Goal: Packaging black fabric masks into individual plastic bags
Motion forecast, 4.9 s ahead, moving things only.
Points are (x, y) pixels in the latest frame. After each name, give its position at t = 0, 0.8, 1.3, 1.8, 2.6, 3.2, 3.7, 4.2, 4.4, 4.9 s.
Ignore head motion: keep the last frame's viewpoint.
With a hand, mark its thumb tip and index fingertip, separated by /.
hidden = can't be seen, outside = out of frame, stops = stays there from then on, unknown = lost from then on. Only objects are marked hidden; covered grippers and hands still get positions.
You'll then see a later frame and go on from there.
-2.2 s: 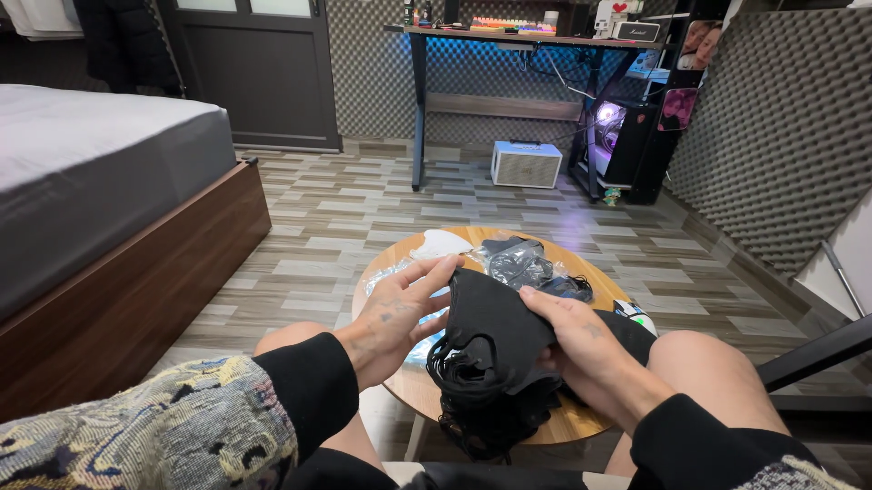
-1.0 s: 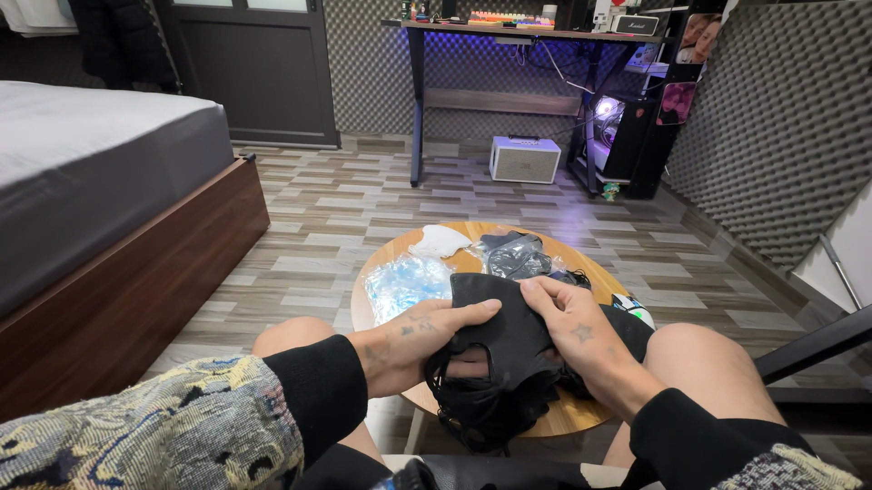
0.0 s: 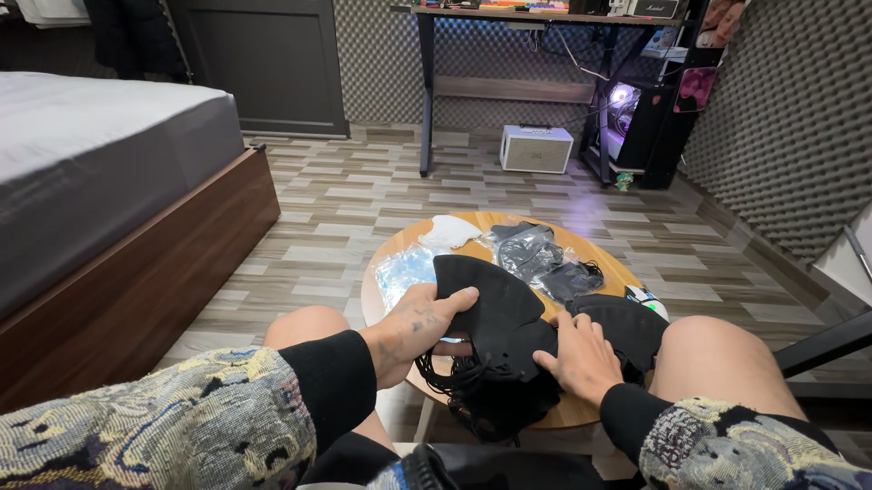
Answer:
stack of black fabric masks: (486, 302) (469, 289) (446, 271) (443, 279) (489, 301) (496, 309) (502, 317) (506, 312) (491, 301) (479, 296)
black fabric mask: (518, 351) (582, 322) (506, 327) (494, 303) (500, 299) hidden hidden hidden hidden hidden
left hand: (482, 286)/(484, 306) (463, 275)/(461, 292) (476, 278)/(475, 297) (487, 275)/(486, 306) (500, 265)/(501, 302) (489, 264)/(495, 303) (475, 245)/(480, 250) (501, 285)/(501, 308) (486, 284)/(487, 304) (469, 285)/(472, 303)
right hand: (538, 356)/(555, 325) (594, 296)/(591, 293) (522, 291)/(517, 295) (516, 274)/(521, 273) (514, 269)/(522, 270) (514, 268)/(505, 278) (522, 279)/(510, 300) (519, 270)/(509, 281) (538, 262)/(522, 279) (532, 352)/(551, 324)

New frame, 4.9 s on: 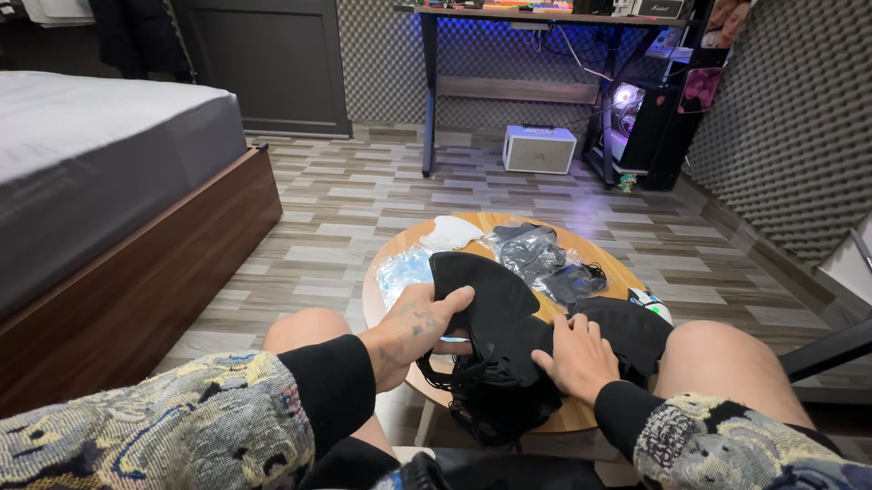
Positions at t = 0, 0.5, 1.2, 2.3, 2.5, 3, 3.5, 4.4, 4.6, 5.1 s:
stack of black fabric masks: (484, 297) (480, 293) (470, 287) (497, 303) (499, 302) (503, 316) (505, 308) (474, 293) stops
black fabric mask: (518, 350) (527, 335) (605, 310) (504, 300) (507, 299) hidden hidden hidden hidden hidden
black fabric mask: hidden hidden hidden hidden hidden hidden hidden (514, 346) (514, 346) (528, 336)
left hand: (475, 286)/(476, 303) (470, 286)/(474, 303) (460, 278)/(465, 294) (485, 231)/(498, 286) (500, 268)/(505, 303) (477, 243)/(482, 246) (475, 225)/(481, 249) (472, 284)/(473, 304) stops
right hand: (536, 353)/(555, 325) (551, 325)/(561, 313) (629, 275)/(617, 279) (522, 266)/(529, 260) (522, 256)/(523, 254) (526, 275)/(513, 290) (524, 267)/(511, 282) (530, 347)/(545, 321) (532, 345)/(549, 322) (549, 312)/(550, 310)

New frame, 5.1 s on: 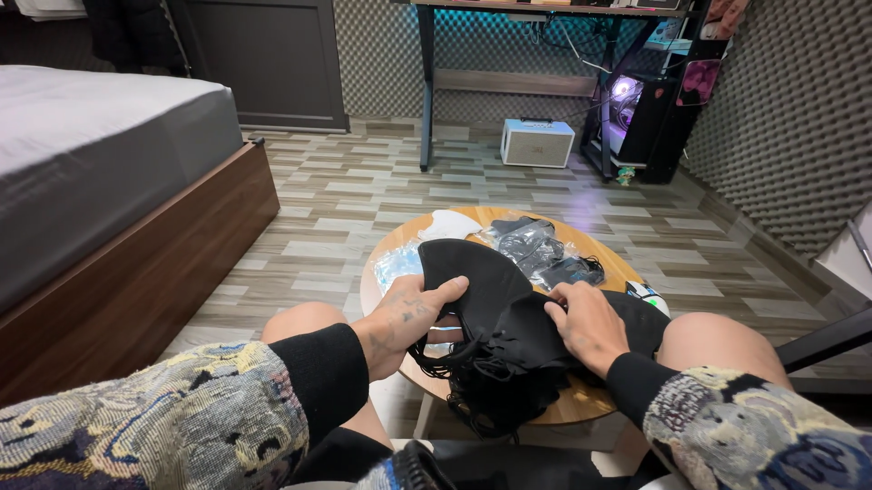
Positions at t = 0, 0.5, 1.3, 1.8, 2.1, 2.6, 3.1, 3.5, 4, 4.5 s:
stack of black fabric masks: (474, 283) (463, 279) (491, 300) (504, 299) (505, 308) (502, 315) (501, 305) (505, 302) (478, 278) (479, 279)
black fabric mask: (529, 329) (587, 291) (505, 295) hidden hidden hidden hidden hidden hidden hidden
left hand: (471, 279)/(472, 295) (461, 268)/(462, 285) (511, 290)/(500, 311) (503, 266)/(506, 303) (489, 250)/(492, 275) (475, 243)/(486, 251) (477, 221)/(487, 248) (514, 279)/(509, 299) (473, 265)/(470, 281) (468, 270)/(469, 284)
right hand: (549, 306)/(550, 304) (592, 262)/(582, 251) (513, 259)/(525, 263) (518, 253)/(518, 266) (532, 264)/(523, 286) (525, 279)/(510, 303) (527, 269)/(514, 291) (519, 254)/(509, 269) (536, 288)/(537, 286) (536, 344)/(544, 317)

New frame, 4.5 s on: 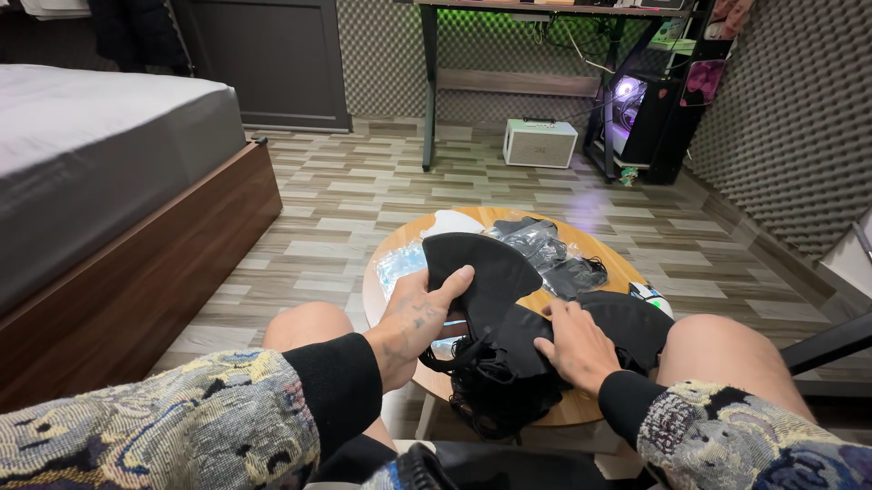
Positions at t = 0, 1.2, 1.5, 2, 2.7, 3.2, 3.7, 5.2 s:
stack of black fabric masks: (484, 276) (458, 258) (463, 256) (450, 252) (490, 287) (509, 292) (509, 296) (495, 290)
black fabric mask: (522, 340) (617, 292) (600, 303) (516, 273) (499, 283) hidden hidden hidden
left hand: (473, 267)/(473, 281) (455, 240)/(449, 249) (458, 245)/(453, 255) (483, 253)/(478, 271) (479, 205)/(497, 273) (511, 246)/(509, 270) (485, 227)/(494, 229) (491, 288)/(484, 298)
right hand: (539, 342)/(548, 315) (631, 253)/(627, 247) (606, 261)/(596, 259) (527, 229)/(533, 239) (507, 242)/(517, 240) (525, 244)/(522, 262) (524, 256)/(513, 279) (539, 338)/(556, 321)

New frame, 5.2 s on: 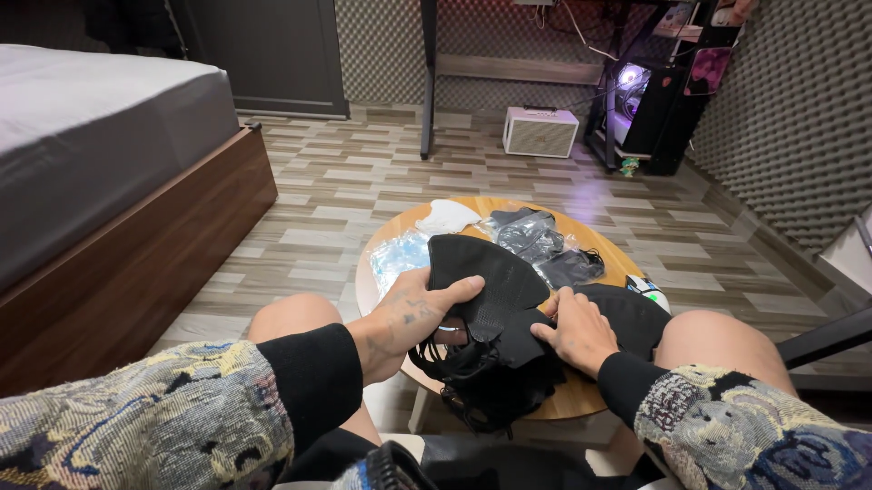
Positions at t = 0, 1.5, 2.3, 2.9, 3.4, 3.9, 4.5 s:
stack of black fabric masks: (488, 283) (468, 267) (487, 287) (504, 284) (508, 293) (511, 294) (490, 277)
black fabric mask: (522, 340) (563, 316) (494, 279) hidden hidden hidden hidden
left hand: (484, 281)/(477, 291) (465, 262)/(462, 273) (489, 232)/(497, 277) (493, 223)/(490, 249) (480, 219)/(492, 227) (518, 261)/(518, 276) (481, 269)/(479, 275)
right hand: (534, 331)/(551, 314) (588, 276)/(578, 295) (517, 249)/(527, 251) (524, 243)/(515, 258) (523, 255)/(518, 286) (526, 250)/(515, 262) (530, 323)/(542, 306)

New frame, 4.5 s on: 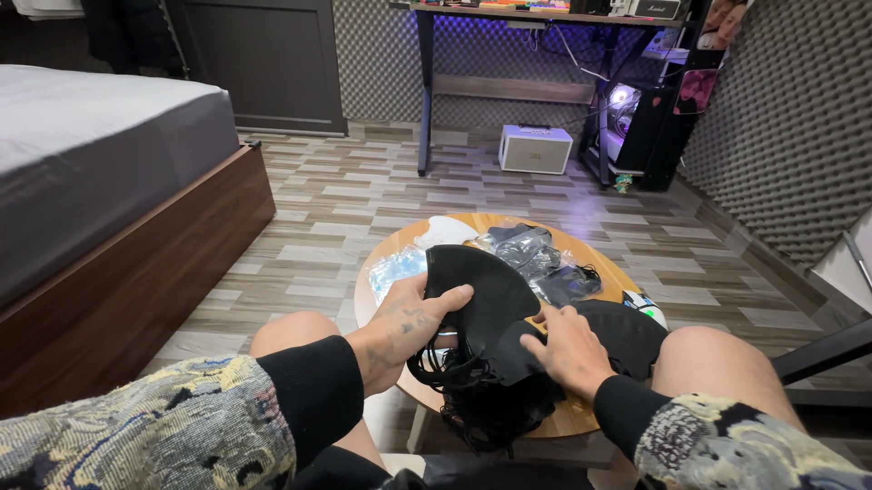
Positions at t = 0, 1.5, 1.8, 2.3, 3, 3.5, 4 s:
stack of black fabric masks: (484, 294) (460, 279) (464, 289) (486, 307) (505, 303) (500, 307) (509, 314)
black fabric mask: (518, 354) (529, 339) (488, 304) (497, 301) hidden hidden hidden
left hand: (474, 286)/(473, 292) (460, 289)/(456, 293) (475, 290)/(471, 299) (478, 258)/(487, 290) (486, 232)/(482, 242) (472, 237)/(483, 242) (491, 246)/(506, 277)
right hand: (525, 339)/(536, 322) (548, 300)/(545, 314) (505, 281)/(508, 284) (506, 277)/(519, 269) (524, 260)/(518, 280) (512, 269)/(513, 301) (526, 270)/(518, 298)

